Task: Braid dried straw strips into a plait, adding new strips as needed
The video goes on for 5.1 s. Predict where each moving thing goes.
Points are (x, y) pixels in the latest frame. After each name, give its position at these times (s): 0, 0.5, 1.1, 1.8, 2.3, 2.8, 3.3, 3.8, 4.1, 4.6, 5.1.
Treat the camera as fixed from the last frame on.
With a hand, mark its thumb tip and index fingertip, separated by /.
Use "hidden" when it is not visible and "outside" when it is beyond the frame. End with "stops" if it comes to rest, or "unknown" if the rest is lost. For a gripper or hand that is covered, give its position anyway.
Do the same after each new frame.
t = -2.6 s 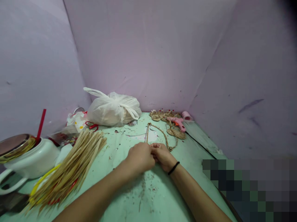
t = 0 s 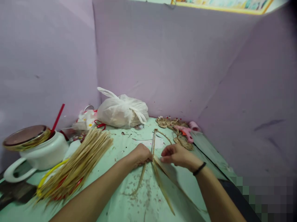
dried straw strip: (178, 185) (177, 180) (179, 174) (175, 173) (171, 170) (167, 183) (164, 183) (142, 182) (142, 181) (144, 182) (145, 185)
left hand: (153, 160)/(151, 159) (156, 157)/(151, 158) (157, 156)/(151, 158) (155, 157)/(153, 158) (155, 157)/(153, 159) (156, 158)/(155, 160) (157, 157)/(156, 159) (158, 155)/(157, 157) (160, 155)/(157, 157) (157, 158)/(155, 160) (156, 161)/(153, 162)
right hand: (162, 162)/(163, 161) (160, 160)/(158, 161) (160, 159)/(163, 161) (159, 160)/(158, 158) (157, 158)/(158, 162) (158, 160)/(160, 162) (158, 156)/(161, 158) (154, 153)/(161, 156) (154, 152)/(159, 154) (156, 157)/(163, 158) (156, 158)/(160, 163)

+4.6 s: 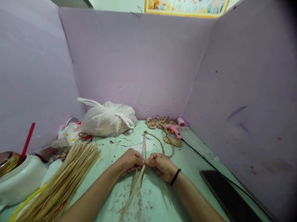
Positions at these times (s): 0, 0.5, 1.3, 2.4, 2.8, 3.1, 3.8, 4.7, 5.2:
left hand: (145, 163)/(144, 165) (144, 166)/(142, 167) (151, 169)/(149, 173) (145, 164)/(147, 165) (148, 162)/(146, 165) (145, 161)/(145, 166) (147, 162)/(146, 164) (144, 162)/(144, 164) (144, 165)/(143, 169)
right hand: (145, 162)/(151, 161) (144, 163)/(148, 167) (147, 166)/(149, 165) (146, 163)/(147, 163) (147, 162)/(148, 159) (146, 162)/(147, 161) stops

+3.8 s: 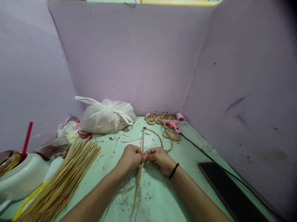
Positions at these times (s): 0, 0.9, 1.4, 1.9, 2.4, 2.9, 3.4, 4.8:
right hand: (143, 158)/(145, 157) (144, 157)/(145, 159) (147, 158)/(145, 157) (145, 160)/(146, 160) (144, 161)/(144, 159) (144, 160)/(144, 158) (147, 160)/(146, 160) (148, 152)/(145, 158)

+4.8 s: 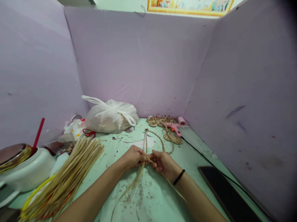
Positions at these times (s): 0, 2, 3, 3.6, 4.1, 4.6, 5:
left hand: (146, 160)/(148, 162) (150, 166)/(150, 168) (146, 164)/(144, 163) (149, 161)/(146, 162) (143, 163)/(143, 166) unknown
right hand: (150, 153)/(148, 159) (147, 160)/(148, 161) (151, 165)/(152, 169) (148, 158)/(148, 161) (149, 164)/(150, 165) (147, 163)/(148, 163) (147, 164)/(148, 163)

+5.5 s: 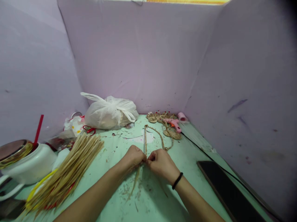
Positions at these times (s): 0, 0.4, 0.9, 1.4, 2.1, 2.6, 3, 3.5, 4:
left hand: (145, 160)/(143, 160) (144, 159)/(142, 159) (142, 160)/(142, 163) (148, 169)/(147, 170) (142, 161)/(141, 163) (144, 163)/(142, 165) (142, 159)/(141, 160) (139, 163)/(138, 166) (146, 168)/(144, 171)
right hand: (150, 162)/(148, 166) (148, 160)/(148, 164) (146, 161)/(146, 163) (146, 162)/(146, 161) (145, 162)/(144, 161) (146, 169)/(144, 174) (144, 156)/(144, 159) (144, 163)/(144, 164) (144, 163)/(146, 163)

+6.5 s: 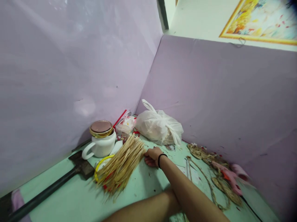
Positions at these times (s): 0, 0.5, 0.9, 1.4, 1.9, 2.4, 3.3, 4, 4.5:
braided straw plait: hidden hidden hidden (202, 192) (203, 194) (202, 194) (209, 197) stops
dried straw strip: (135, 166) (142, 154) (212, 182) outside outside outside outside outside outside
right hand: (142, 154)/(144, 155) (151, 134)/(153, 134) (180, 134)/(182, 136) (203, 207)/(204, 207) (204, 212)/(206, 216) (212, 218)/(206, 209) (206, 212)/(207, 210) (209, 210)/(212, 219) (210, 212)/(212, 218)

